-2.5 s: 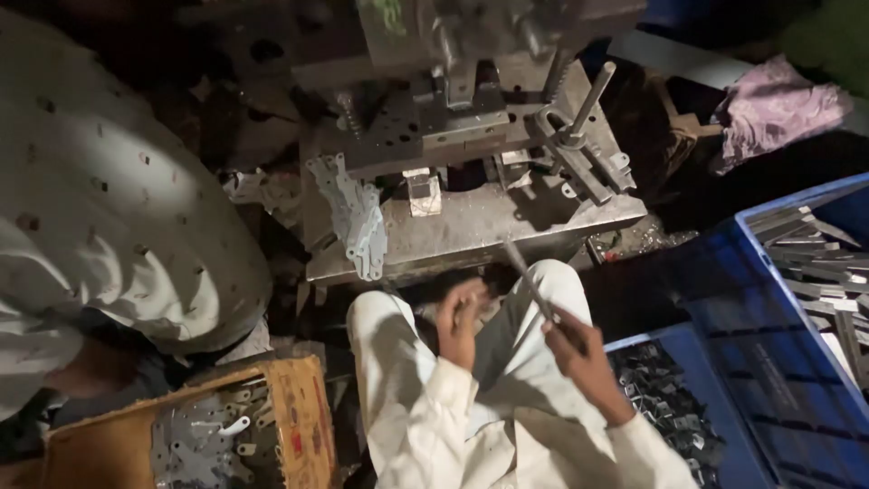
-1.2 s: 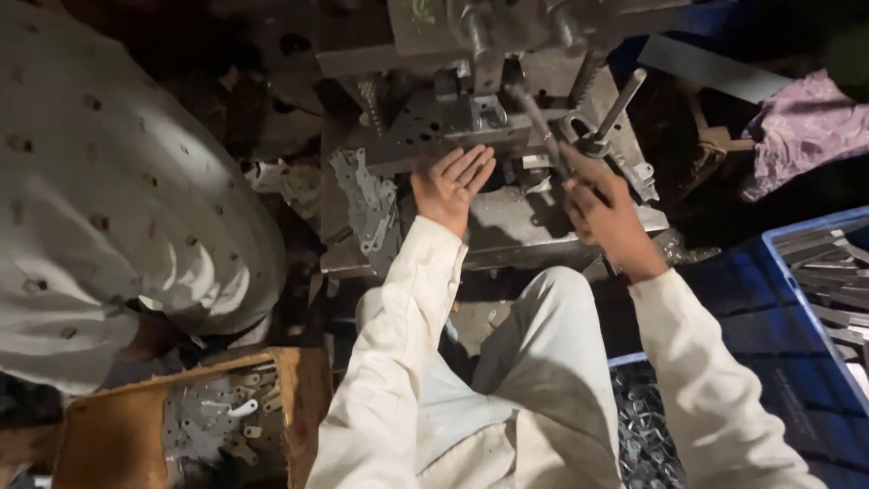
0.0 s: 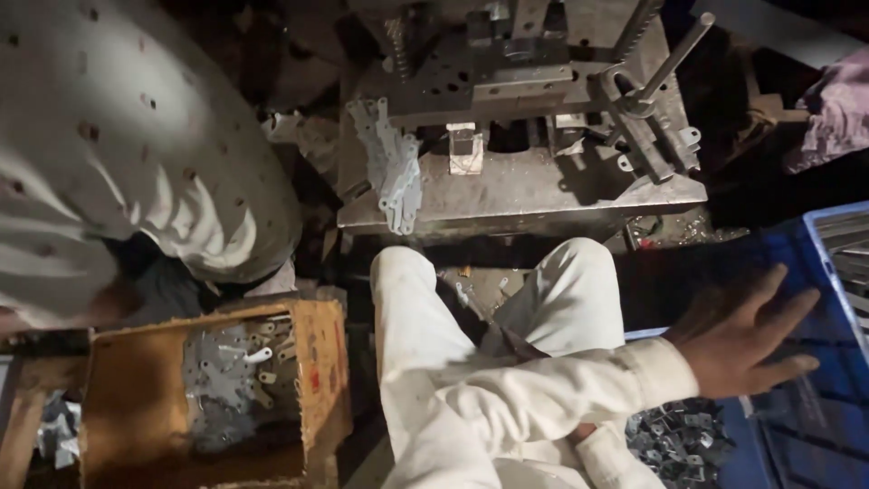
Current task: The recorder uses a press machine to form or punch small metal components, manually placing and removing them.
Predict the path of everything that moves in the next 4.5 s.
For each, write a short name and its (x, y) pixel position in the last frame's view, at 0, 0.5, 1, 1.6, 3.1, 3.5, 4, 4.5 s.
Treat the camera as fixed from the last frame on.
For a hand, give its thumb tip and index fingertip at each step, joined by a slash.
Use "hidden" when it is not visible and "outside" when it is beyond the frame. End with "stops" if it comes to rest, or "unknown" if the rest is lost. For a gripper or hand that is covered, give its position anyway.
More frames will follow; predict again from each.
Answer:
long metal rod tool: hidden (505, 337) (503, 331) (505, 337) (500, 331) (517, 342) (500, 317) (497, 312)
left hand: (798, 364)/(792, 294) (419, 187)/(415, 179) (417, 168)/(391, 138) (415, 189)/(413, 169) (538, 93)/(521, 48) (547, 238)/(531, 202) (491, 279)/(474, 258) (479, 280)/(464, 260)
right hand: (524, 377)/(525, 353) (520, 360)/(516, 339) (520, 358)/(521, 343) (517, 359)/(510, 339) (517, 360)/(507, 333) (523, 362)/(517, 334) (507, 352)/(511, 341) (507, 349)/(509, 335)

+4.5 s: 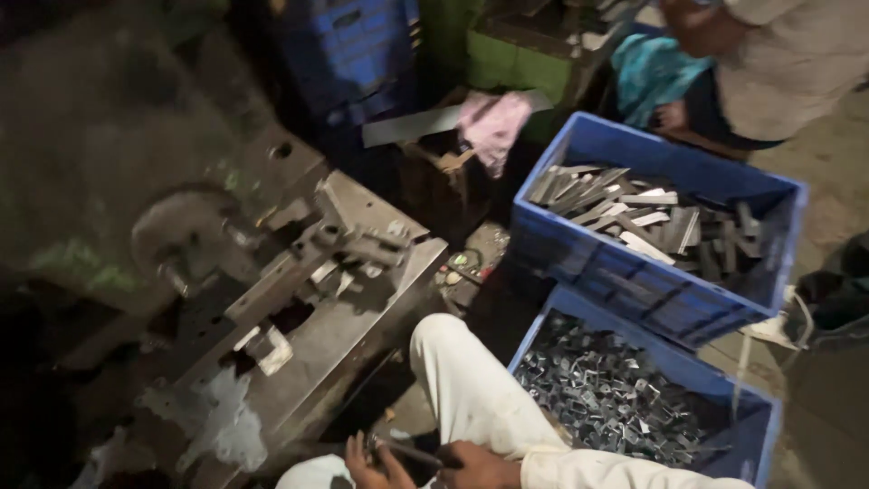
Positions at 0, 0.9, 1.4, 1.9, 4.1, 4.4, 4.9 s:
long metal rod tool: (411, 452) (359, 314) (282, 271) (286, 277) (402, 459) (409, 440) (416, 459)
small metal bracket piece: (247, 269) (247, 269) (247, 269) (237, 291) hidden hidden hidden
left hand: (380, 440)/(354, 436) (292, 427)/(315, 384) (195, 349)/(257, 302) (209, 354)/(254, 314) unknown
right hand: (442, 476)/(438, 460) (395, 345)/(377, 319) (303, 286)/(278, 264) (330, 297)/(292, 272) (424, 485)/(410, 462) (425, 461)/(417, 453) (434, 479)/(421, 455)

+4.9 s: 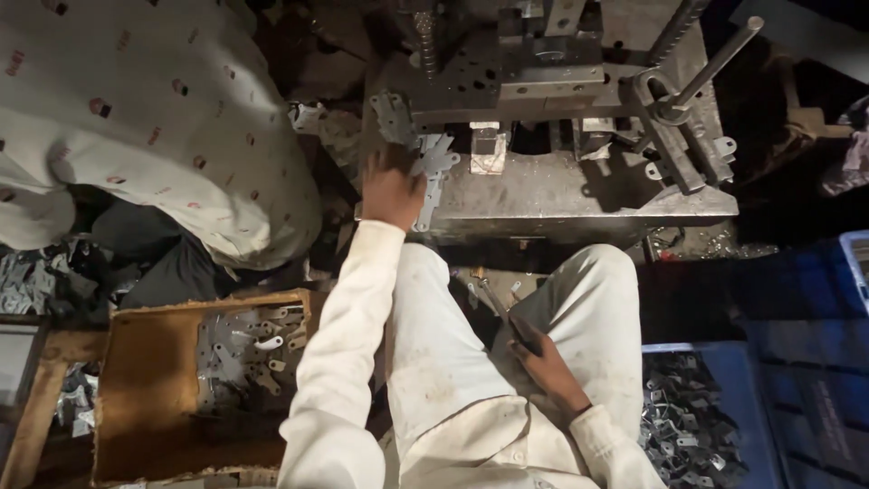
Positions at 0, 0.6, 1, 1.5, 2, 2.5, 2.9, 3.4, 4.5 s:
long metal rod tool: (508, 318) (505, 317) (505, 313) (505, 312) (502, 314) (505, 307) (513, 308) (513, 317) (615, 80)
small metal bracket piece: hidden hidden (532, 83) (551, 60) (571, 36) stops
left hand: (420, 176)/(413, 159) (412, 173)/(412, 163) (498, 109)/(508, 97) (549, 66)/(549, 50) (550, 109)/(543, 70) (521, 290)/(514, 270) (512, 272)/(503, 253) (513, 286)/(508, 266) (477, 93)/(546, 96)
right hand: (510, 344)/(511, 319) (509, 343)/(509, 317) (510, 340)/(508, 315) (506, 341)/(509, 317) (503, 340)/(508, 317) (502, 335)/(513, 314) (508, 331)/(513, 312) (516, 336)/(516, 318) (623, 135)/(622, 79)

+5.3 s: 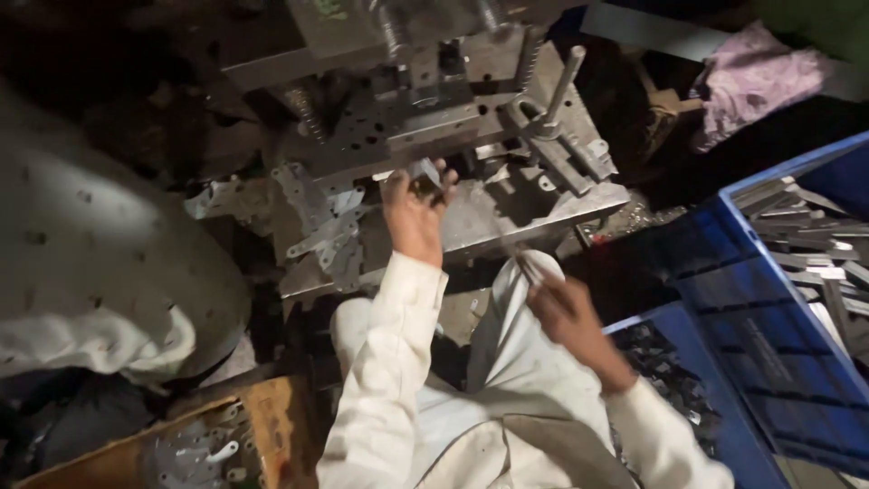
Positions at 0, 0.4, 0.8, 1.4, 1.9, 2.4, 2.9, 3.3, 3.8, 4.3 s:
long metal rod tool: (524, 264) (449, 356) (472, 375) (457, 361) (457, 358) (458, 356) (458, 359) (457, 360) (467, 349) (470, 353)
small metal bracket piece: hidden hidden hidden hidden (399, 153) (430, 90) (432, 93) (416, 90) stops
left hand: (408, 172)/(430, 165) (742, 368)/(759, 314) (520, 301)/(517, 286) (326, 241)/(314, 222) (376, 179)/(379, 164) (408, 115)/(414, 96) (428, 120)/(417, 100) (442, 159)/(420, 123) (451, 330)/(429, 308) (453, 325)/(432, 305)
right hand: (534, 302)/(522, 276) (490, 410)/(484, 388) (484, 390)/(479, 368) (477, 390)/(465, 366) (479, 386)/(464, 360) (477, 385)/(462, 357) (476, 386)/(461, 357) (480, 388)/(463, 358) (484, 380)/(484, 351) (486, 379)/(479, 356)

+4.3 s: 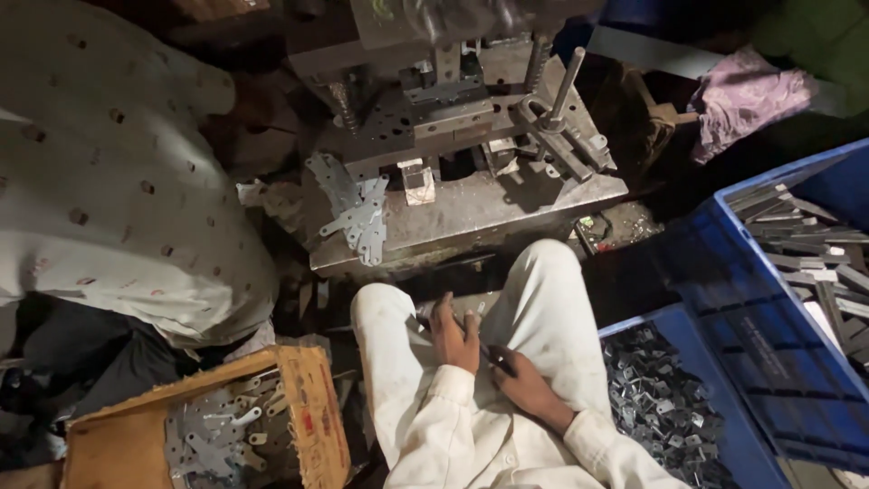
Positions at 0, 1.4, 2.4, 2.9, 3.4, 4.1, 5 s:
long metal rod tool: (482, 346) (507, 106) (509, 194) (458, 347) (473, 358) (471, 351) (474, 345)
small metal bracket piece: (444, 92) (444, 92) (422, 169) (665, 282) hidden hidden hidden
left hand: (468, 313)/(450, 294) (392, 138)/(455, 130) (397, 154)/(426, 154) (670, 281)/(665, 262) (426, 244)/(416, 229) (347, 229)/(339, 228) (439, 117)/(443, 106)
right hand: (497, 371)/(491, 350) (521, 138)/(511, 100) (524, 237)/(519, 209) (494, 402)/(491, 380) (488, 375)/(486, 356) stops

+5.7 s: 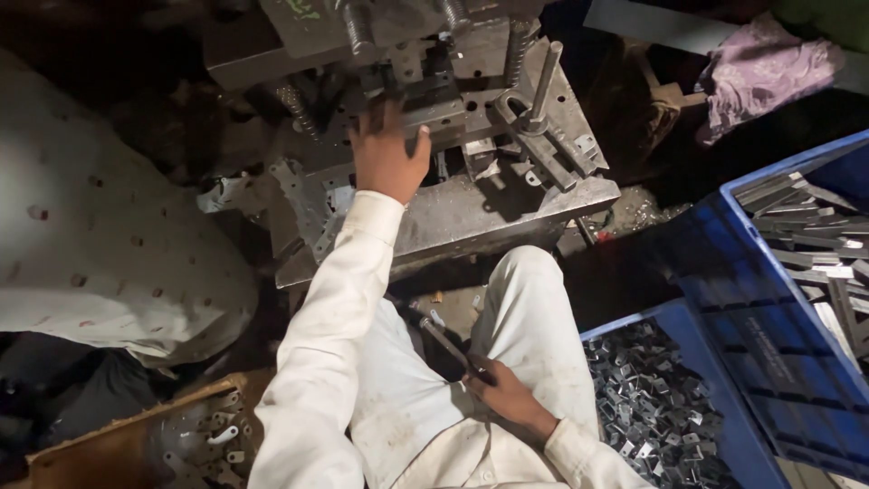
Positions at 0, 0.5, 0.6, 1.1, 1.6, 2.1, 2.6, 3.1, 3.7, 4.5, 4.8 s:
long metal rod tool: (455, 350) (475, 361) (472, 356) (462, 350) (461, 352) (484, 192) (448, 97) (446, 114) (477, 351) (450, 364) (449, 358)
small metal bracket piece: (414, 95) (414, 95) (414, 95) (414, 95) (414, 95) (414, 95) (414, 95) (400, 94) (443, 194) hidden hidden
left hand: (423, 132)/(397, 97) (457, 299)/(437, 276) (452, 321)/(433, 300) (437, 321)/(419, 305) (424, 326)/(403, 308) (371, 229)/(411, 213) (346, 139)/(406, 130) (345, 148)/(395, 141) (416, 177)/(439, 175) (373, 243)/(369, 241) (354, 222)/(336, 209)
right hand: (467, 378)/(470, 358) (475, 376)/(476, 354) (476, 376)/(476, 352) (475, 381)/(474, 356) (475, 375)/(474, 351) (504, 247)/(499, 220) (473, 133)/(459, 94) (482, 160)/(464, 116) (479, 369)/(480, 340) (468, 394)/(460, 360) (466, 392)/(460, 359)

